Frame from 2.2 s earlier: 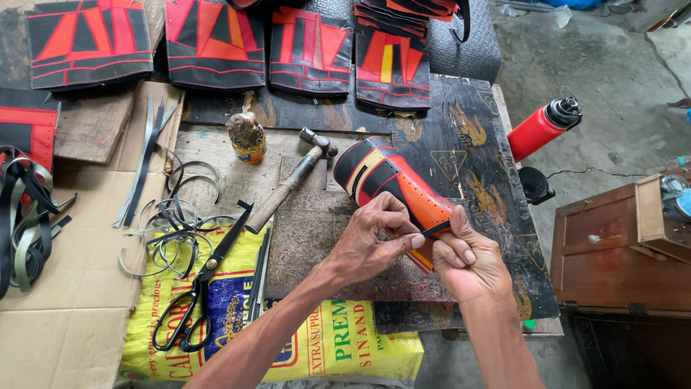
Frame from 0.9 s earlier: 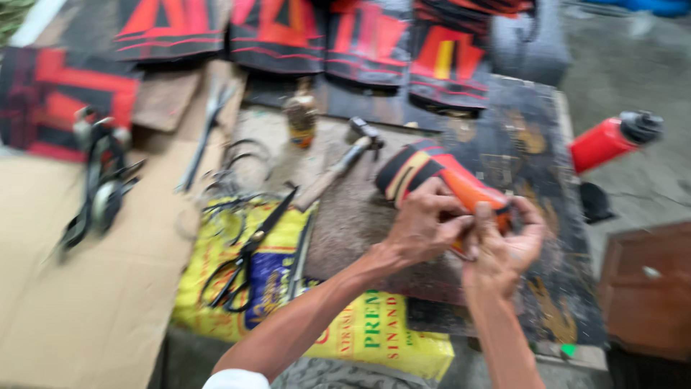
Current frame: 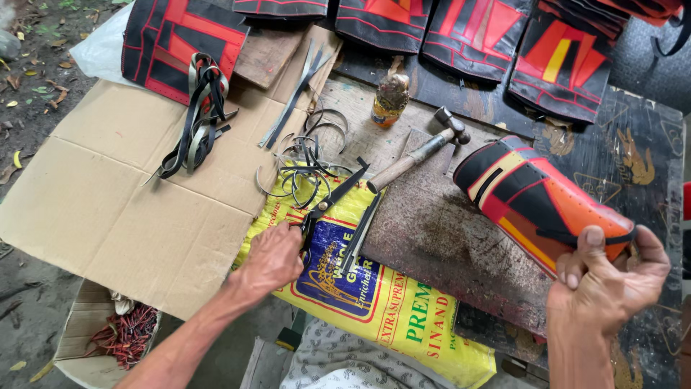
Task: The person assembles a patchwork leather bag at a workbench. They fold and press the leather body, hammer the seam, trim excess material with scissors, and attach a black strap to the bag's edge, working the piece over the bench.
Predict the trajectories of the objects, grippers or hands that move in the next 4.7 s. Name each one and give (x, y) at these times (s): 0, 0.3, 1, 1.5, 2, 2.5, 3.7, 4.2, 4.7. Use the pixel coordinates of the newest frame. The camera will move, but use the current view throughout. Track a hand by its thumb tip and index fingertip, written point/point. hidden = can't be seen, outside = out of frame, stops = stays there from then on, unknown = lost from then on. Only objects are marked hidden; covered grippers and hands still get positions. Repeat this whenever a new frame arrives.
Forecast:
red and black patchwork leather bag body: (537, 207) (537, 227) (506, 227) (486, 223) (486, 222) (485, 221) (482, 218) (482, 217) (488, 220)
large black-handled scissors: (315, 214) (326, 254) (421, 293) (410, 274) (416, 302) (424, 300) (432, 310) (432, 310) (375, 263)
left hand: (291, 250)/(289, 243) (304, 304)/(318, 285) (383, 349)/(388, 307) (375, 330)/(373, 278) (375, 354)/(379, 301) (382, 351)/(383, 297) (386, 358)/(394, 315) (388, 359)/(395, 323) (344, 320)/(356, 300)
right hand: (593, 227)/(638, 233) (610, 251)/(621, 261) (593, 285)/(572, 283) (551, 291)/(535, 274) (549, 291)/(530, 282) (544, 292)/(524, 281) (542, 295)/(518, 283) (539, 296)/(517, 282) (557, 290)/(539, 269)

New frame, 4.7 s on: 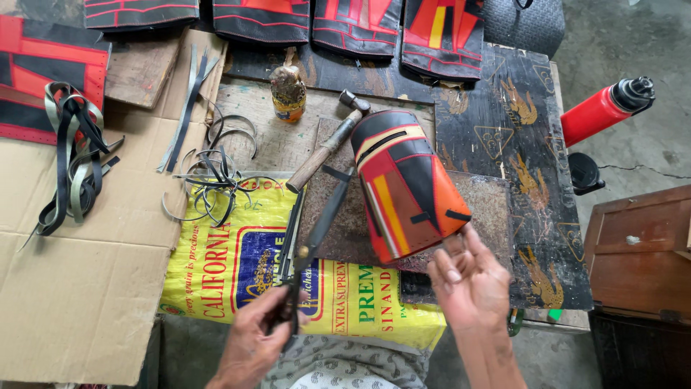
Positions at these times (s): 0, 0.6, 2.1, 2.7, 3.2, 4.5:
red and black patchwork leather bag body: (406, 186) (388, 183) (397, 185) (396, 178) (416, 172) (409, 187)
large black-handled scissors: (301, 256) (221, 220) (276, 227) stops
left hand: (296, 320)/(303, 297) (253, 258)/(247, 248) (288, 148)/(286, 153) (346, 132)/(334, 125) (366, 130)/(370, 107) (439, 285)/(437, 200)
right hand: (475, 233)/(458, 219) (464, 215)/(451, 187) (442, 235)/(442, 221) (416, 238)/(439, 209) (457, 234)/(482, 199) (441, 231)/(444, 190)

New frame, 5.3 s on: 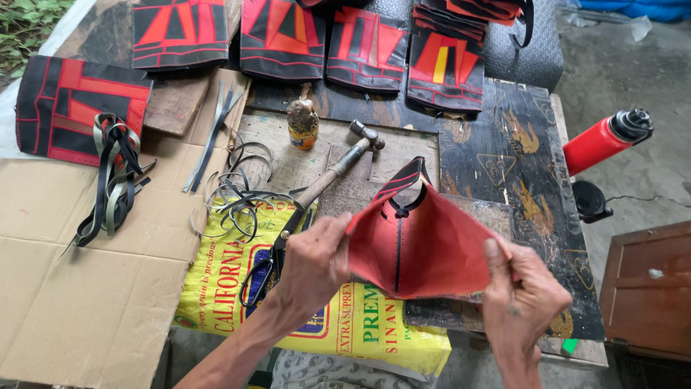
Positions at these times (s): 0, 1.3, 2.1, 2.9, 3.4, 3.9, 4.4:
red and black patchwork leather bag body: (419, 238) (400, 272) (387, 289) (398, 282) (396, 286) (394, 279) (394, 280)
left hand: (351, 232)/(354, 210) (408, 219)/(411, 219) (402, 253)/(412, 251) (403, 248)/(400, 247) (413, 243)/(401, 246) (419, 232)/(417, 235) (415, 230)/(414, 230)
right hand: (477, 236)/(485, 225) (426, 213)/(425, 222) (428, 269)/(415, 259) (427, 234)/(425, 243) (433, 242)/(431, 251) (436, 235)/(433, 242) (429, 235)/(431, 236)

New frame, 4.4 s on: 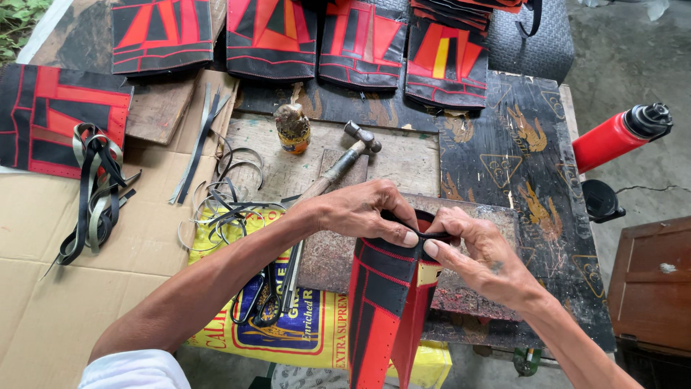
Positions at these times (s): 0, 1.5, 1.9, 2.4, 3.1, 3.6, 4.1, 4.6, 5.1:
red and black patchwork leather bag body: (391, 297) (388, 299) (389, 299) (393, 267) (387, 242) (375, 237) (381, 242) stops
left hand: (412, 245)/(412, 243) (402, 256)/(384, 222) (400, 256)/(382, 218) (337, 321)/(338, 290) (328, 277)/(348, 257) (352, 286)/(352, 268) (367, 293)/(361, 274) (376, 298)/(365, 277) (377, 301)/(366, 281)
right hand: (427, 248)/(430, 249) (420, 262)/(412, 248) (419, 259)/(416, 249) (421, 215)/(420, 212) (408, 188)/(407, 184) (392, 275)/(398, 235) (397, 305)/(396, 256) stops

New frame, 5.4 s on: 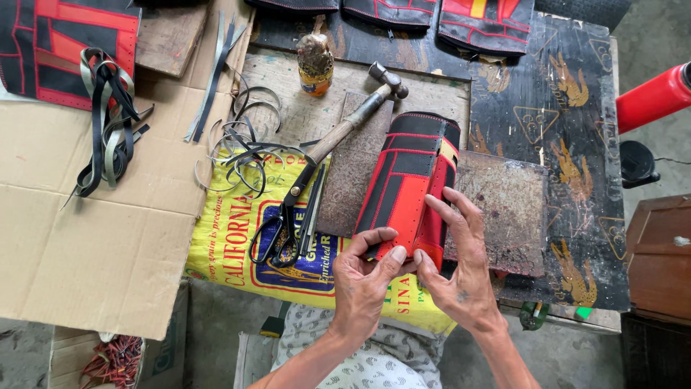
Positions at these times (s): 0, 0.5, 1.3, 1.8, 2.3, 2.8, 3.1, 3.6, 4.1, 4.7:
red and black patchwork leather bag body: (409, 186) (408, 186) (403, 190) (402, 190) (403, 191) (405, 194) (405, 193) (402, 194) (406, 197) (405, 203)
left hand: (400, 250)/(395, 234) (397, 251)/(393, 235) (398, 251)/(395, 231) (397, 256)/(393, 236) (398, 245)/(392, 229) (402, 250)/(396, 232) (399, 249)/(394, 231) (397, 252)/(390, 231) (405, 325)/(410, 293) (406, 195)/(421, 156)
right hand: (421, 256)/(431, 198) (417, 259)/(433, 197) (416, 247)/(429, 201) (409, 246)/(442, 198) (413, 253)/(442, 204) (423, 243)/(453, 194) (417, 234)/(445, 185) (422, 228)/(441, 185) (425, 228)/(447, 184) (422, 202)/(433, 169)

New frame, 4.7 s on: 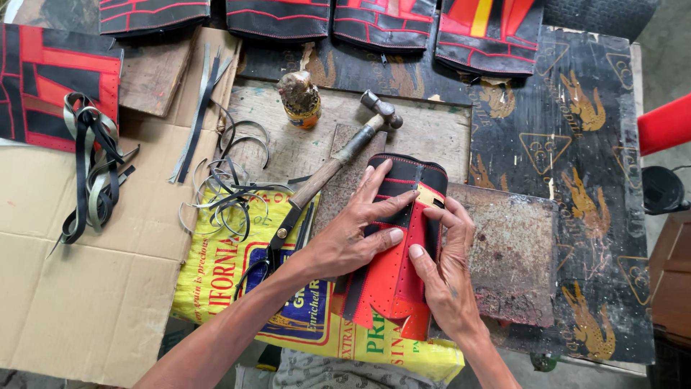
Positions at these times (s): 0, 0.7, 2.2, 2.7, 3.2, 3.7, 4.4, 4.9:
red and black patchwork leather bag body: (397, 246) (393, 250) (393, 269) (397, 277) (409, 272) (413, 291) (403, 273) (402, 282)
left hand: (399, 238)/(415, 195) (396, 229)/(396, 198) (401, 234)/(426, 189) (428, 231)/(445, 185) (350, 361)/(336, 314) (383, 316)/(359, 326) (384, 288)/(356, 298) (386, 311)/(347, 313)
right hand: (415, 247)/(428, 211) (413, 228)/(426, 169) (423, 240)/(418, 168) (428, 241)/(417, 181) (452, 259)/(448, 209) (444, 298)/(451, 238) (418, 284)/(476, 217) (434, 300)/(474, 224)

